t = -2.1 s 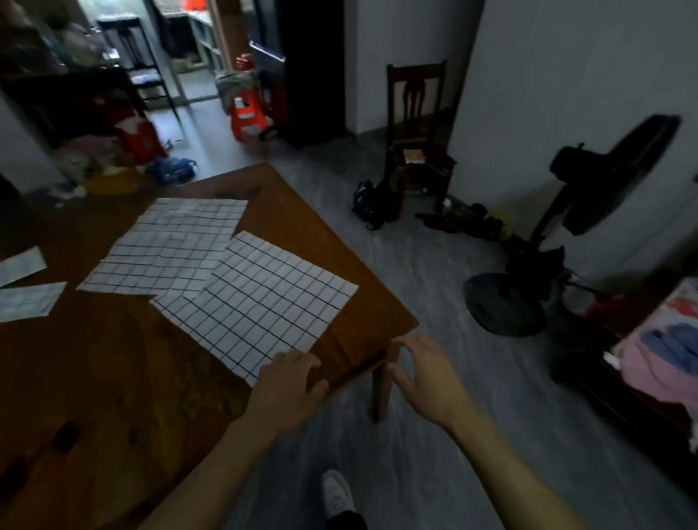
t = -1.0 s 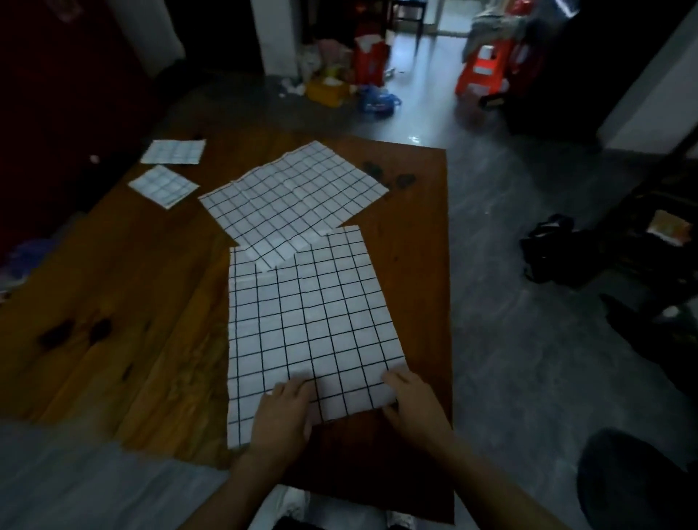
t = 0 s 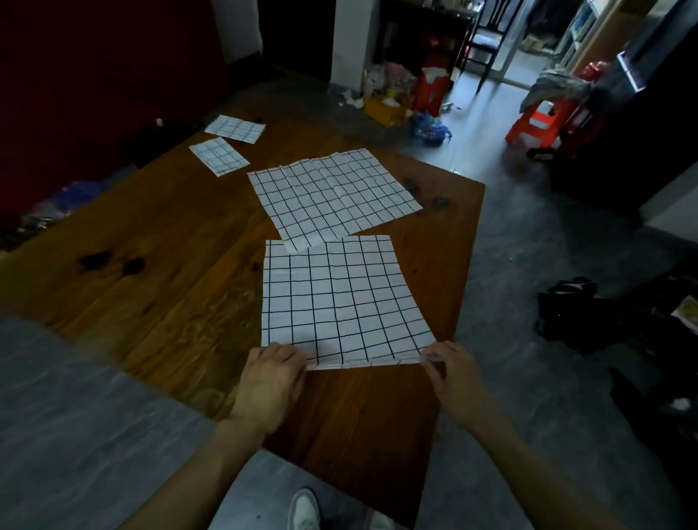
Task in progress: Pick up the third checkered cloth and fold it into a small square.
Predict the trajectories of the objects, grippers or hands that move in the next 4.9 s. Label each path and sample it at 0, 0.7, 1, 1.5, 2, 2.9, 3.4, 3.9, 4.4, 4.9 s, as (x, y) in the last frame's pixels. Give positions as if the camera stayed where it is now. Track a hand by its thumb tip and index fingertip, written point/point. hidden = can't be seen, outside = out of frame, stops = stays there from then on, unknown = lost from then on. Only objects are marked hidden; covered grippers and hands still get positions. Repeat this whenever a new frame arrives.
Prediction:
white checkered cloth: (340, 301) (409, 360) (428, 391) (387, 378) (371, 358) (365, 357) (364, 363) stops
left hand: (298, 383)/(301, 374) (360, 463)/(362, 457) (372, 481)/(375, 473) (313, 381)/(316, 377) (298, 327)/(300, 325) (372, 393)/(369, 387) (356, 429)/(351, 402) (331, 440)/(328, 412) (298, 459)/(319, 411) (307, 478)/(316, 440)
right hand: (423, 363)/(422, 362) (497, 385)/(497, 384) (506, 370)/(503, 368) (451, 316)/(446, 314) (420, 296)/(418, 294) (384, 396)/(370, 374) (403, 397)/(389, 372) (430, 389)/(408, 370) (422, 383)/(407, 362) (418, 379)/(407, 360)

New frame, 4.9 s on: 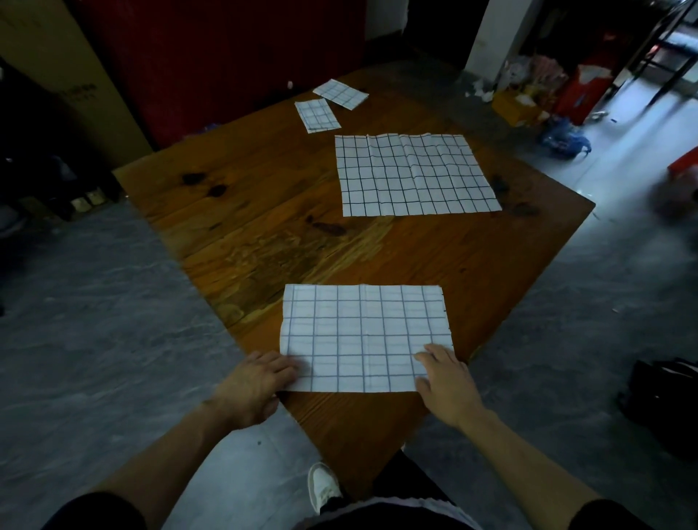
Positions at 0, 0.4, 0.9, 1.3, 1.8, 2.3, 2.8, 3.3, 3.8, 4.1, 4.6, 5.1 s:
white checkered cloth: (365, 337) (367, 337) (371, 335) (403, 312) (401, 297) (358, 264) (348, 291) (368, 261) (382, 248) (376, 239) (355, 242) (351, 276)
left hand: (278, 409)/(299, 382) (285, 397)/(306, 373) (313, 366)/(310, 363) (366, 326)/(365, 309) (322, 282)/(322, 278) (291, 261)/(288, 258) (273, 260)/(271, 258) (309, 206)/(306, 207) (348, 231)/(342, 208) (339, 210)/(340, 192) (308, 213)/(311, 199) (304, 278)/(312, 270)
right hand: (418, 372)/(415, 350) (419, 374)/(419, 352) (382, 374)/(386, 340) (374, 328)/(371, 329) (436, 272)/(425, 270) (435, 256)/(425, 253) (445, 270)/(434, 265) (422, 227)/(424, 240) (435, 206)/(431, 212) (427, 196)/(427, 204) (403, 199)/(398, 199) (408, 264)/(393, 257)

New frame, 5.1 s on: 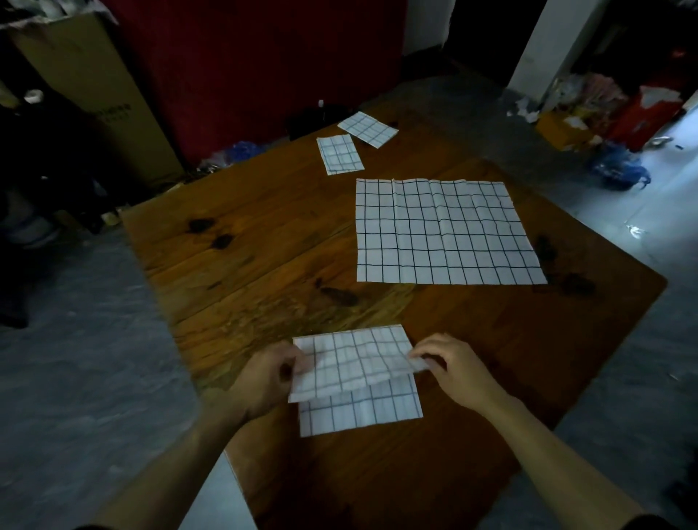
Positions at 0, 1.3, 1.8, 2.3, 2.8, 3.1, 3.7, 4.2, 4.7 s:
white checkered cloth: (356, 377) (360, 370) (359, 374) (353, 369) (357, 371) (352, 403) (369, 431) (371, 463) (371, 454)
left hand: (300, 376)/(310, 367) (336, 355)/(327, 325) (329, 343)/(323, 320) (317, 333)/(315, 332) (321, 339)/(324, 336) (347, 365)/(348, 359) (314, 408)/(315, 397) (340, 408)/(342, 404) (340, 436)/(347, 423)
right hand: (427, 365)/(409, 354) (383, 347)/(382, 319) (384, 337)/(378, 317) (381, 325)/(381, 324) (397, 353)/(396, 350) (350, 380)/(356, 371) (402, 416)/(400, 404) (418, 431)/(415, 416) (421, 441)/(412, 429)

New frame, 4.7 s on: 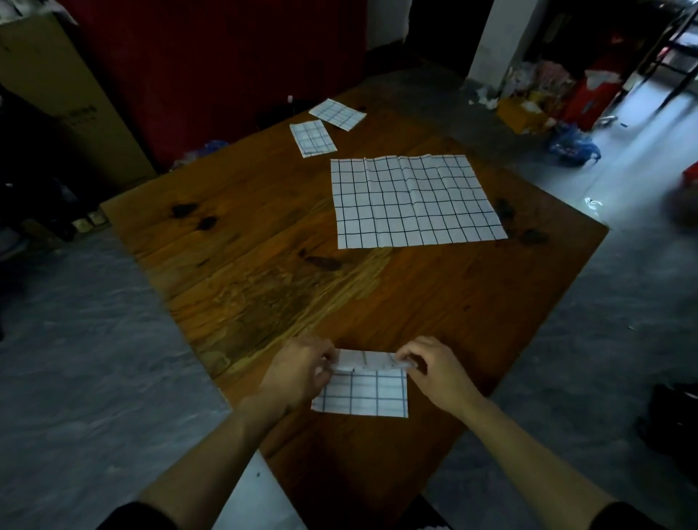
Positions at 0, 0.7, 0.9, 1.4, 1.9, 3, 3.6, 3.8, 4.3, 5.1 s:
white checkered cloth: (362, 382) (366, 382) (366, 384) (366, 386) (362, 386) (331, 360) (386, 387) (384, 395) (246, 439) outside
left hand: (334, 370)/(338, 358) (368, 396)/(369, 353) (351, 392)/(345, 349) (349, 385)/(339, 341) (337, 364)/(342, 335) (288, 344)/(291, 339) (330, 362)/(327, 358) (320, 383)/(318, 378) (154, 435)/(150, 447) outside
right hand: (404, 369)/(396, 359) (369, 401)/(372, 357) (383, 400)/(393, 356) (397, 397)/(408, 359) (402, 374)/(402, 352) (363, 340)/(362, 341) (445, 369)/(446, 373) (444, 366)/(445, 370) (313, 390)/(315, 394) outside

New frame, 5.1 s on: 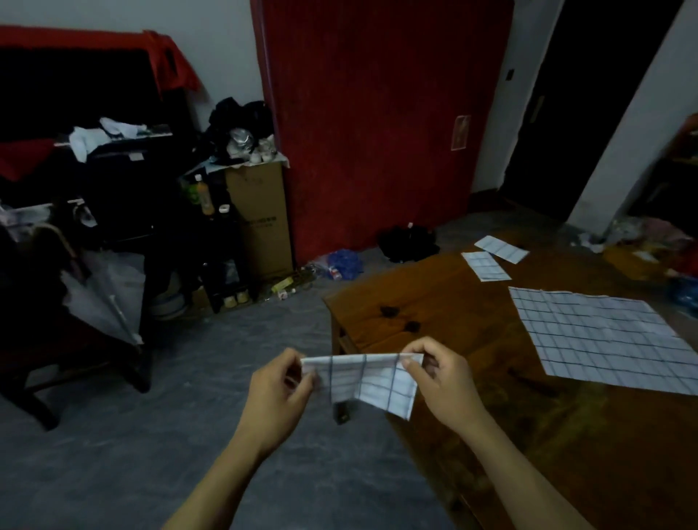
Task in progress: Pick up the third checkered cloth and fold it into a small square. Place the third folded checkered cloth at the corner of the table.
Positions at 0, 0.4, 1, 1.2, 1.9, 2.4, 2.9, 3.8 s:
white checkered cloth: (362, 380) (331, 286) (296, 213) (300, 205) (363, 190) (393, 187) (436, 226) (460, 256)
left hand: (315, 373)/(310, 378) (296, 282)/(289, 283) (286, 215)/(277, 214) (294, 205)/(290, 202) (361, 194)/(358, 191) (402, 192)/(400, 189) (439, 227)/(436, 224) (461, 252)/(462, 252)
right hand: (405, 359)/(405, 360) (366, 282)/(363, 281) (332, 214)/(330, 214) (331, 208)/(330, 209) (382, 198)/(382, 197) (407, 194)/(407, 193) (453, 238)/(454, 239) (474, 272)/(477, 275)

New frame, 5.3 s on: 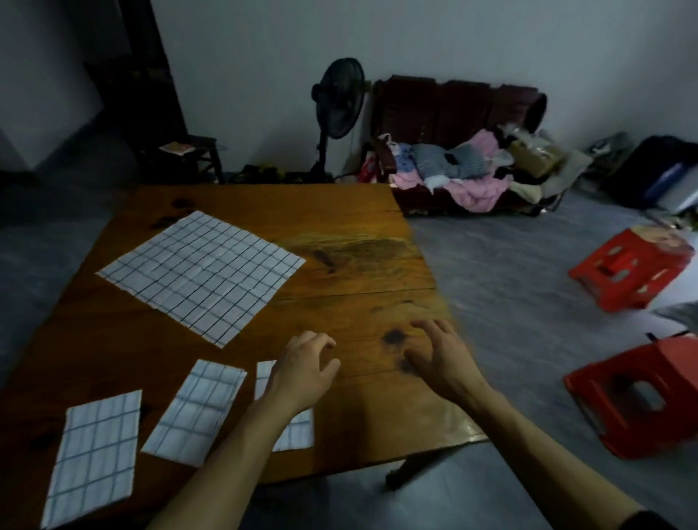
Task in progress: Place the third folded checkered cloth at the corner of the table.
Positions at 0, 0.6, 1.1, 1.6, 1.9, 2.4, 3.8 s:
left hand: (340, 355)/(337, 339) (601, 341)/(592, 326) (611, 282)/(606, 273) (559, 229)/(552, 221) (555, 208)/(545, 202) (525, 180)/(515, 178) (387, 114)/(375, 124)
right hand: (406, 349)/(408, 322) outside outside (626, 229)/(626, 217) (617, 198)/(616, 187) (566, 169)/(563, 159) (396, 106)/(387, 100)

